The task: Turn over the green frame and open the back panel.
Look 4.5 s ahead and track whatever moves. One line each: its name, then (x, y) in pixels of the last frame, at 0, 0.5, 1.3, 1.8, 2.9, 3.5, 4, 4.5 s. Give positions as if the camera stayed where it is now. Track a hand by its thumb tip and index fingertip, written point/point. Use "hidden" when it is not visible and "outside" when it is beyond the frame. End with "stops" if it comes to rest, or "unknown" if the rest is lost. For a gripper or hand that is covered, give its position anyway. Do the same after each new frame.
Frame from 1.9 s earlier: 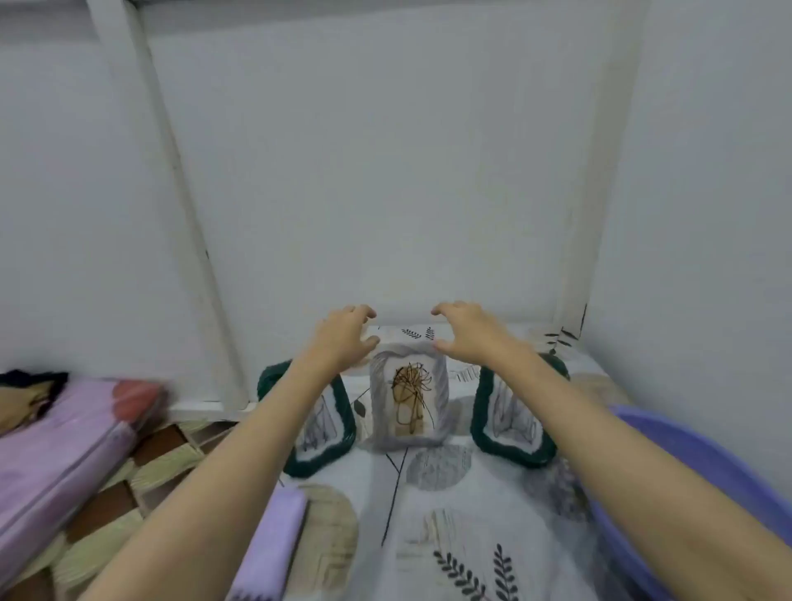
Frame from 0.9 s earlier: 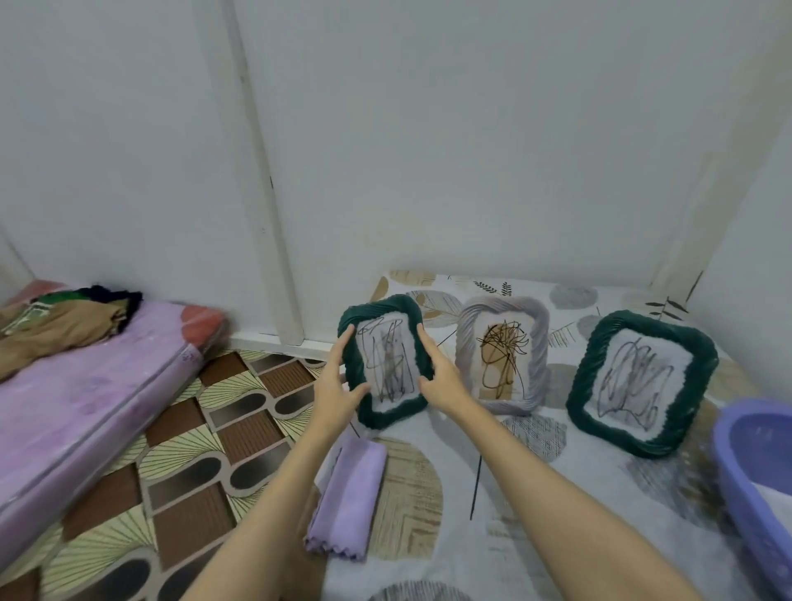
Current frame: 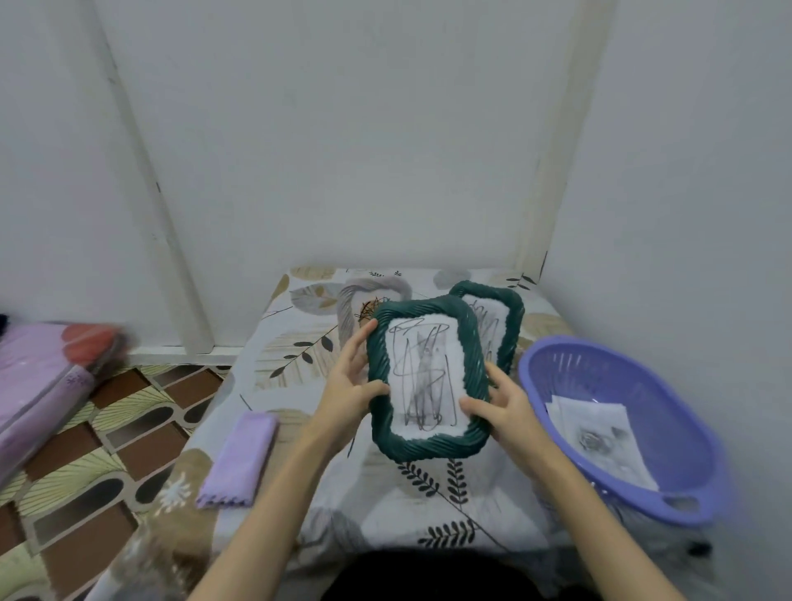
green picture frame: (427, 378) (419, 397) (416, 446) (415, 458) (413, 453) stops
left hand: (387, 393)/(382, 322) (406, 346)/(416, 335) (401, 424)/(387, 389) (402, 435)/(379, 405) (400, 520)/(383, 476) (401, 522)/(389, 501) (395, 485)/(389, 456) (371, 450)/(376, 426)
right hand: (455, 400)/(464, 355) (423, 417)/(427, 355) (424, 442)/(441, 404) (419, 427)/(442, 399) (435, 523)/(439, 470) (443, 517)/(441, 487) (426, 475)/(442, 467) (394, 460)/(432, 441)

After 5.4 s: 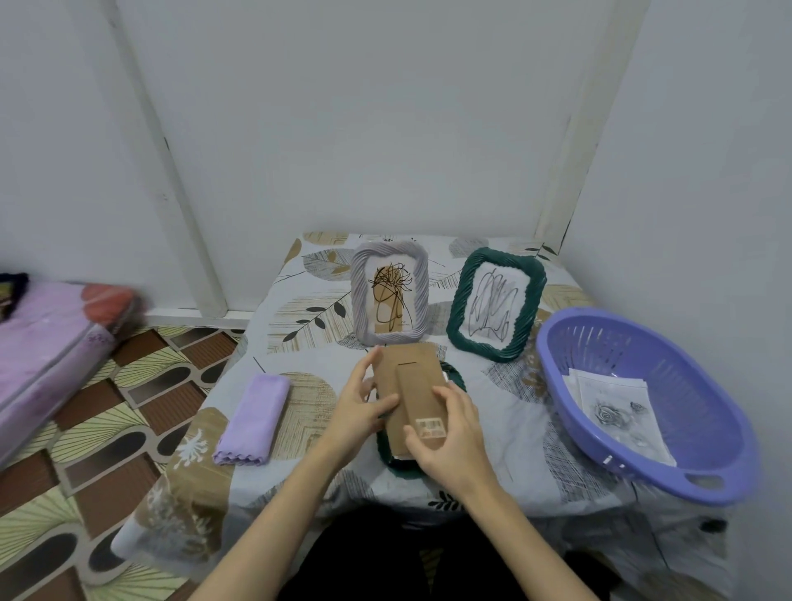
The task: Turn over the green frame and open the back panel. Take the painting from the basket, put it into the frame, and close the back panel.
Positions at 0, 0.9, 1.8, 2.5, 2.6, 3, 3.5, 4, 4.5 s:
brown cardboard back panel: (411, 397) (330, 418) stops
white paper with gray sketch: hidden (425, 414) (423, 400) (514, 411) (523, 415) (541, 421) stops
paper with rose drawing: (620, 418) (620, 418) (620, 418) (620, 418) (620, 418) (620, 418) (609, 414) (630, 398) (565, 339)
left hand: (399, 395)/(384, 351) (415, 435)/(393, 385) (430, 431)/(404, 369) (507, 425)/(495, 369) (515, 433)/(497, 374) (538, 437)/(525, 386) (555, 367)/(530, 340) (559, 379)/(547, 346) (533, 315)/(550, 301)
right hand: (407, 429)/(428, 386) (427, 432)/(452, 401) (452, 411)/(453, 409) (570, 397)/(559, 367) (585, 390)/(574, 358) (566, 404)/(556, 370) (611, 401)/(619, 381) (658, 407)/(663, 400) (549, 364)/(550, 357)

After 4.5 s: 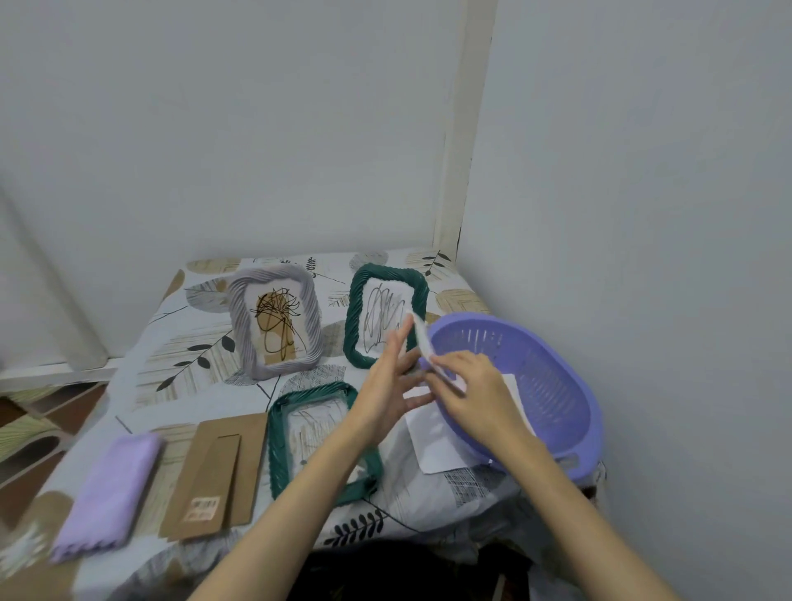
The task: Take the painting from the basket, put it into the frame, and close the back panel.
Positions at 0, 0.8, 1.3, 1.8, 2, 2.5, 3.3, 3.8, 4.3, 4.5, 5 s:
brown cardboard back panel: (215, 475) (215, 475) (215, 475) (215, 475) (215, 475) (213, 471) (324, 423) (316, 441) (317, 451) stops
paper with rose drawing: (428, 349) (309, 436) (304, 454) (299, 454) (299, 454) (295, 465) (295, 465) hidden hidden hidden hidden
left hand: (400, 329)/(417, 313) (301, 465)/(299, 420) (306, 483)/(293, 427) (300, 487)/(293, 421) (298, 449)/(271, 404) (239, 452)/(197, 427) (298, 431)/(290, 391) (286, 460)/(284, 403) (286, 470)/(291, 419) (289, 468)/(292, 420) (310, 467)/(296, 414)
right hand: (423, 375)/(428, 366) (344, 449)/(335, 419) (334, 456)/(340, 422) (328, 456)/(331, 423) (329, 448)/(332, 414) (330, 460)/(334, 425) (350, 425)/(346, 392) (335, 447)/(332, 406) (334, 461)/(328, 432) (334, 462)/(330, 432) (345, 443)/(336, 420)

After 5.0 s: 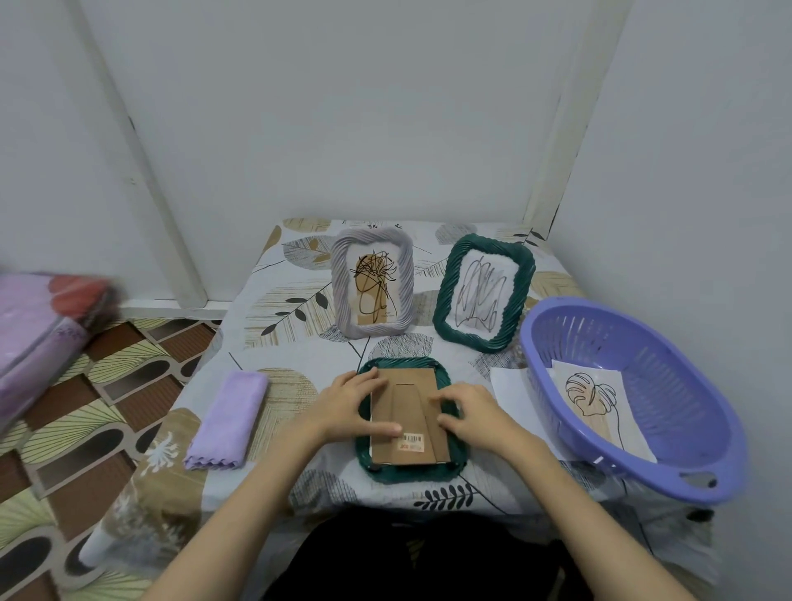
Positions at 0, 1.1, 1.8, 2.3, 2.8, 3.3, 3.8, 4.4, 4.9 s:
left hand: (406, 431)/(388, 377) (402, 439)/(389, 380) (394, 401)/(381, 369) (383, 388)/(376, 361) (383, 388)/(379, 364) (393, 391)/(391, 365) (421, 456)/(412, 401) (402, 455)/(391, 411) (384, 471)/(380, 422)
right hand: (436, 413)/(426, 389) (430, 379)/(433, 348) (418, 389)/(426, 364) (419, 389)/(427, 364) (420, 389)/(426, 365) (438, 419)/(433, 392) (444, 469)/(443, 453) (425, 448)/(420, 419) (425, 446)/(415, 419)

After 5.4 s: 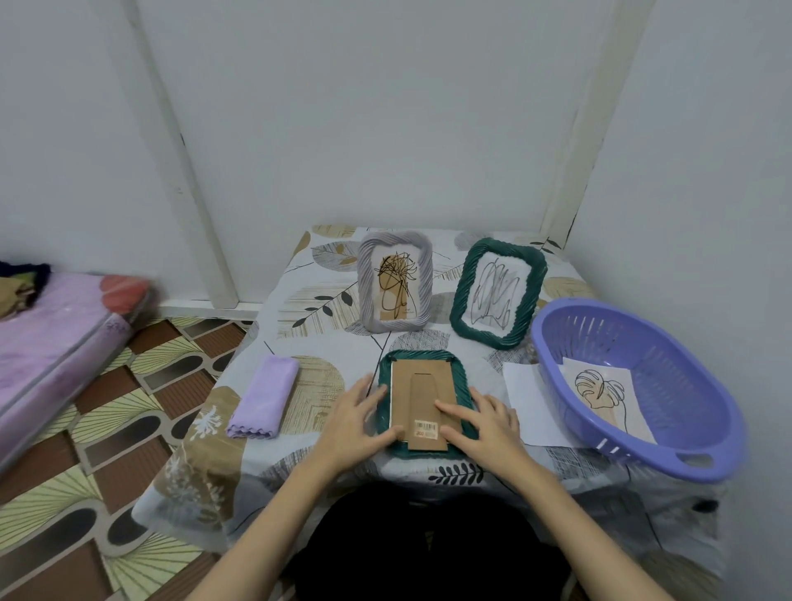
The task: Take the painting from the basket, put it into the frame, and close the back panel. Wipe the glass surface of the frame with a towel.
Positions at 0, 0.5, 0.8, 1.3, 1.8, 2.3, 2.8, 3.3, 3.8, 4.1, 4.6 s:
green picture frame: (424, 404) (432, 387) (451, 381) (416, 399) (413, 407) stops
brown cardboard back panel: (423, 403) (433, 387) hidden hidden hidden hidden hidden hidden hidden hidden hidden
folded lilac towel: (264, 397) (264, 397) (264, 397) (264, 397) (264, 397) (283, 391) (425, 375) (444, 382) (399, 385) (402, 372) (398, 374)
left hand: (400, 426)/(385, 383) (393, 354)/(391, 340) (396, 348)/(410, 349) (403, 403)/(376, 363) (303, 375)/(281, 349) (285, 381)/(278, 350) (407, 371)/(414, 351) (405, 413)/(389, 367) (397, 429)/(384, 358) (386, 448)/(383, 359) (385, 445)/(377, 360)
right hand: (438, 425)/(434, 398) (419, 374)/(423, 338) (454, 370)/(435, 334) (445, 405)/(461, 372) (440, 410)/(458, 384) (440, 410)/(460, 383) (401, 361)/(424, 332) (431, 401)/(436, 364) (395, 395)/(389, 378) (401, 377)/(400, 362) (388, 386)/(384, 366)

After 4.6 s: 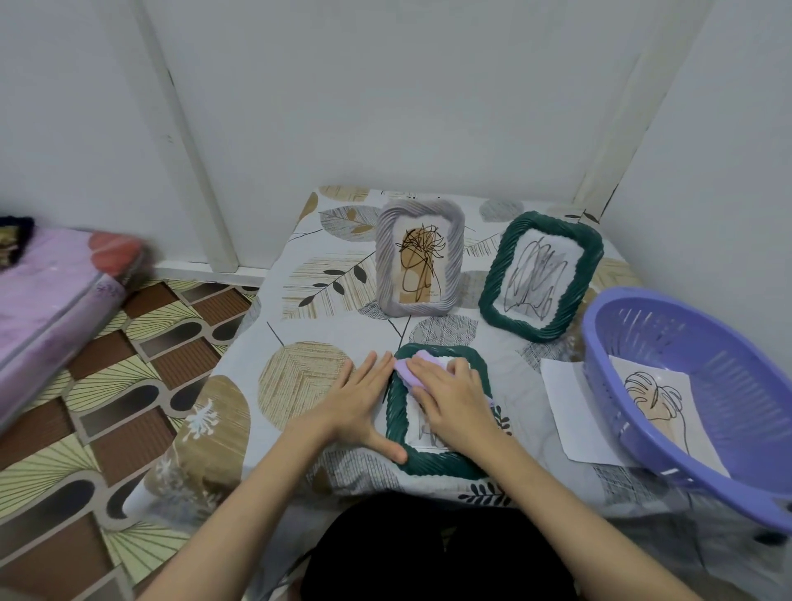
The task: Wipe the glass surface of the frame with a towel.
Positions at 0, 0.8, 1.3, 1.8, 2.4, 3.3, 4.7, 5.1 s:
folded lilac towel: (424, 373) (422, 385) (448, 386) (450, 376) (446, 402) (441, 404) (436, 430) (435, 434)
left hand: (411, 461)/(398, 352) (413, 460)/(400, 351) (414, 462)/(404, 354) (414, 462)/(403, 353) (413, 466)/(404, 354) (411, 465)/(402, 354) (422, 474)/(403, 379) (423, 475)/(404, 380)
right hand: (412, 387)/(406, 360) (406, 393)/(407, 368) (445, 408)/(438, 382) (444, 383)/(445, 356) (444, 407)/(444, 388) (439, 409)/(427, 400) (431, 429)/(415, 430) (432, 444)/(416, 444)

